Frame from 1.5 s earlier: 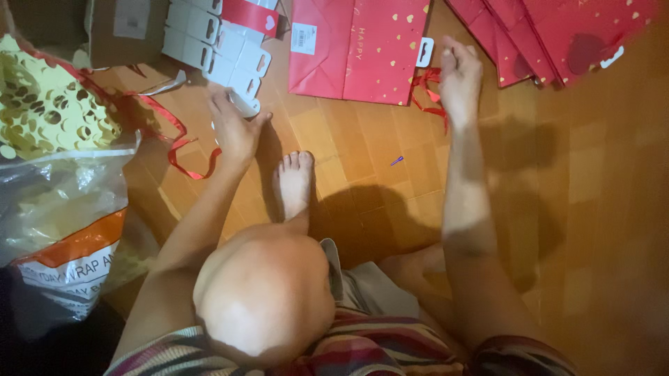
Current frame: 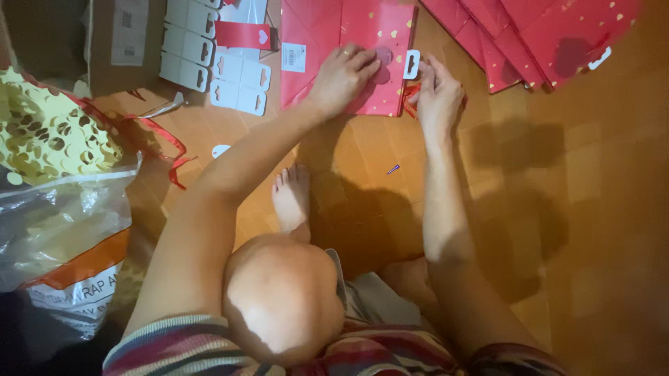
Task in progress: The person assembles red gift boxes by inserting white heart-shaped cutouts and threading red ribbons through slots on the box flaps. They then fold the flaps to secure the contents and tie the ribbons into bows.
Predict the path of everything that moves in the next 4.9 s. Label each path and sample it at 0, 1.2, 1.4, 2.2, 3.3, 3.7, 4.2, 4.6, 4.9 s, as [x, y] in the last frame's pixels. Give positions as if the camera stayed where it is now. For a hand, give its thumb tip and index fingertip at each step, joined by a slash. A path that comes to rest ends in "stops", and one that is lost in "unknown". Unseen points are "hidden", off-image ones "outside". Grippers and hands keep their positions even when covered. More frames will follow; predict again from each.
red gift bag with gold hearts: [347, 54] [340, 60] [340, 61] [339, 60] [334, 62] [333, 63] [333, 60] [337, 59] [339, 57]
heart tag, white and dark red: [382, 65] [374, 70] hidden hidden [369, 94] stops
left hand: [366, 84]/[374, 64] [356, 88]/[375, 54] [355, 88]/[379, 52] [360, 111]/[383, 65] [356, 110]/[364, 89] [359, 117]/[365, 88] [359, 121]/[365, 92] [379, 97]/[370, 94] [374, 89]/[368, 83]
right hand: [428, 67]/[429, 54] [401, 77]/[405, 79] [418, 70]/[420, 72] [405, 63]/[409, 65] [385, 92]/[383, 90] [386, 92]/[383, 90] [387, 91]/[383, 89] [393, 90]/[384, 89] [379, 97]/[384, 76]

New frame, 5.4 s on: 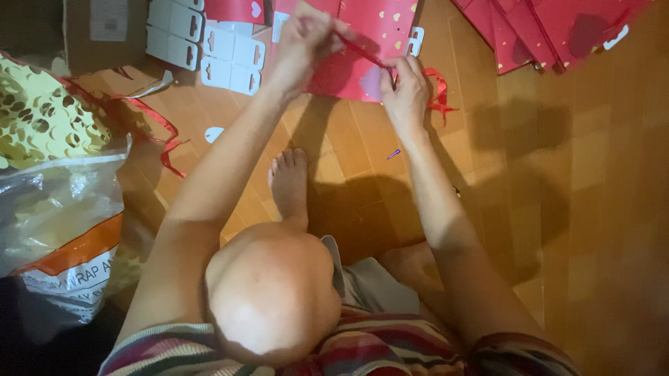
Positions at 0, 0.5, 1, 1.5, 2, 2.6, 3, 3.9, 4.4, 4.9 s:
red gift bag with gold hearts: [345, 42] [348, 45] [340, 43] [334, 42] [328, 44] [328, 47] [329, 43] [333, 37] [336, 33] [509, 11]
red ribbon: [364, 52] [352, 50] [375, 67] [392, 57] [390, 63] [382, 68] [377, 72] hidden hidden hidden
heart tag, white and dark red: [373, 81] [378, 84] [376, 87] [376, 87] [368, 84] [365, 86] hidden hidden hidden [546, 31]
left hand: [324, 18]/[324, 21] outside [388, 26]/[383, 25] [390, 33]/[385, 29] [389, 27]/[376, 25] [381, 30]/[367, 28] [378, 28]/[365, 22] unknown
right hand: [385, 71]/[387, 65] [392, 69]/[399, 50] [404, 43]/[408, 24] [404, 39]/[397, 24] [418, 39]/[416, 36] [397, 61]/[398, 64] [393, 65]/[393, 36] [457, 23]/outside [353, 76]/[408, 16] [563, 34]/[599, 14]

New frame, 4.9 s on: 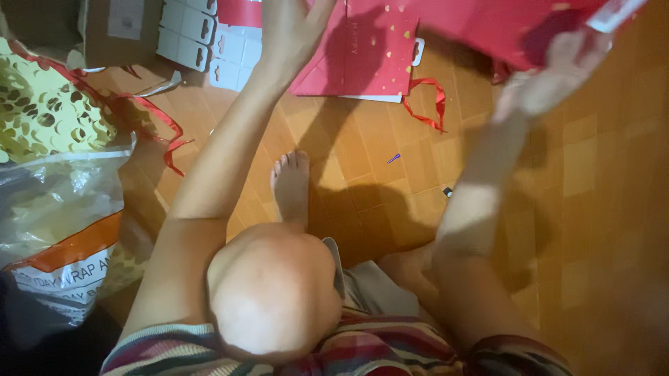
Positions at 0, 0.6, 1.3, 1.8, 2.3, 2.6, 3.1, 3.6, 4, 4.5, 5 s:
red gift bag with gold hearts: [512, 19] [578, 22] stops
red gift bag with gold hearts: [358, 47] [348, 44] [341, 42] stops
red ribbon: [437, 98] [437, 98] [438, 100] [412, 87] [411, 97] [409, 96] [405, 96] [402, 104] stops
heart tag, white and dark red: [548, 40] [573, 60] stops
left hand: outside/[317, 0] [352, 83]/[365, 72] [340, 85]/[347, 77] [341, 87]/[349, 76] [341, 88]/[348, 78] [340, 86]/[347, 77] [344, 85]/[355, 65] [341, 82]/[374, 50] [344, 83]/[378, 54] [358, 85]/[379, 54] [387, 57]/[382, 54]
right hand: [563, 44]/[599, 26] [452, 67]/[473, 46] [466, 82]/[468, 78] [419, 42]/[423, 32] [421, 38]/[426, 36] [415, 32]/[419, 29] [418, 35]/[418, 36] [398, 57]/[396, 55] [395, 59]/[395, 58] [393, 62]/[391, 62] [405, 59]/[406, 47]

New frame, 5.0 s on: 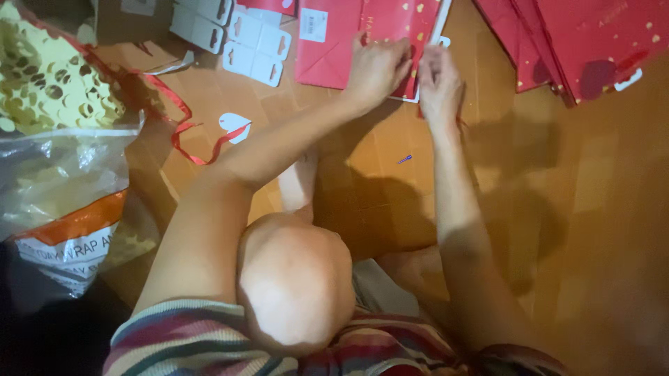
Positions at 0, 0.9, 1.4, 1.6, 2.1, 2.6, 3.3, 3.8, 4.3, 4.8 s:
red gift bag with gold hearts: [364, 44] [376, 33] [376, 34] [373, 33] [374, 36] [383, 39] [370, 32] stops
red ribbon: [422, 109] [463, 87] [461, 85] [461, 83] [463, 86] [472, 94] [462, 94] stops
red ribbon: [199, 161] [199, 161] [199, 161] [182, 151] [179, 151] [290, 124] [307, 122] [309, 121] [312, 119] [315, 117]
heart tag, white and dark red: [234, 126] [232, 122] [231, 120] [232, 120] [229, 123] [340, 58] [388, 56] [385, 58] [386, 62] [386, 66]
left hand: [408, 59]/[403, 56] [254, 105]/[255, 94] [247, 126]/[215, 114] [246, 126]/[220, 114] [245, 122]/[220, 114] [338, 49]/[344, 43] [395, 59]/[385, 45] [393, 45]/[390, 39] [394, 57]/[388, 52] [395, 43]/[394, 41]
right hand: [425, 64]/[426, 52] [397, 59]/[399, 56] [394, 60]/[396, 55] [392, 60]/[394, 54] [392, 62]/[393, 55] [399, 65]/[401, 58] [403, 51]/[410, 49] [400, 53]/[404, 51] [401, 54]/[404, 51] [400, 54]/[411, 49]

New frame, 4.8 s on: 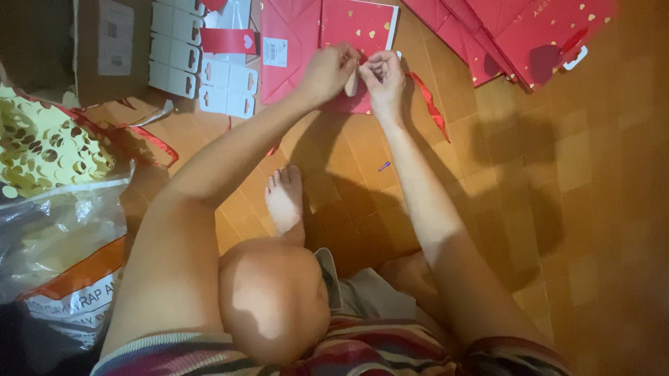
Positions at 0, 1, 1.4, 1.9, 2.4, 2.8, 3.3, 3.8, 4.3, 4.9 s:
red gift bag with gold hearts: [324, 54] [328, 50] [327, 49] [331, 52] [323, 54] [322, 54] [322, 52] [319, 51] [318, 53] [308, 50]
red ribbon: [428, 96] [428, 91] [358, 66] [360, 66] [362, 66] [365, 64] [366, 62] [365, 61] [364, 63] [389, 44]
heart tag, white and dark red: [351, 81] [355, 89] [355, 87] [358, 88] [355, 85] [355, 85] [355, 85] [353, 88] [352, 91] [338, 91]
left hand: [354, 59]/[354, 57] [357, 71]/[354, 66] [319, 24]/[322, 26] unknown
right hand: [363, 68]/[372, 62] [363, 81]/[368, 74] [361, 79]/[366, 73] [368, 76]/[375, 65] [383, 59]/[390, 35] [383, 58]/[388, 37] [387, 60]/[387, 40] [383, 46]/[378, 38] [380, 50]/[379, 46] [419, 52]/[418, 50]

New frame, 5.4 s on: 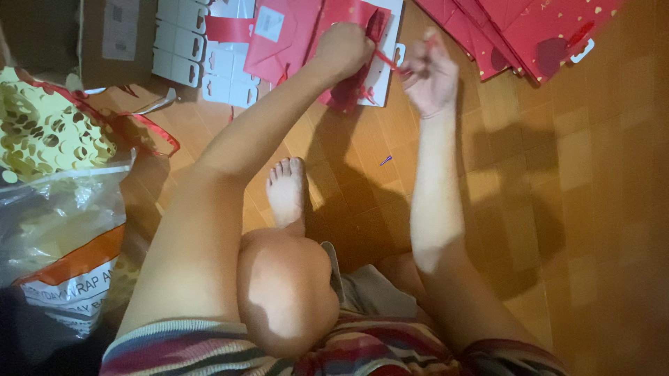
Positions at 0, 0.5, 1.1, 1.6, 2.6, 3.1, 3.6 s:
red gift bag with gold hearts: [316, 42] [328, 42] [323, 50] [329, 48] [327, 43] [370, 33] [557, 33]
red ribbon: [391, 63] [377, 59] [367, 69] [375, 61] hidden hidden [579, 64]
heart tag, white and dark red: [345, 89] hidden hidden hidden hidden [383, 53] [550, 65]
left hand: [366, 40]/[355, 46] [374, 27]/[360, 34] [370, 34]/[357, 38] [369, 39]/[354, 42] [359, 10]/[351, 9] [391, 5]/[380, 8] unknown
right hand: [434, 41]/[428, 35] [403, 42]/[400, 41] [395, 54]/[394, 48] [377, 66]/[372, 54] [366, 72]/[369, 49] [400, 52]/[443, 25] [567, 67]/[607, 57]

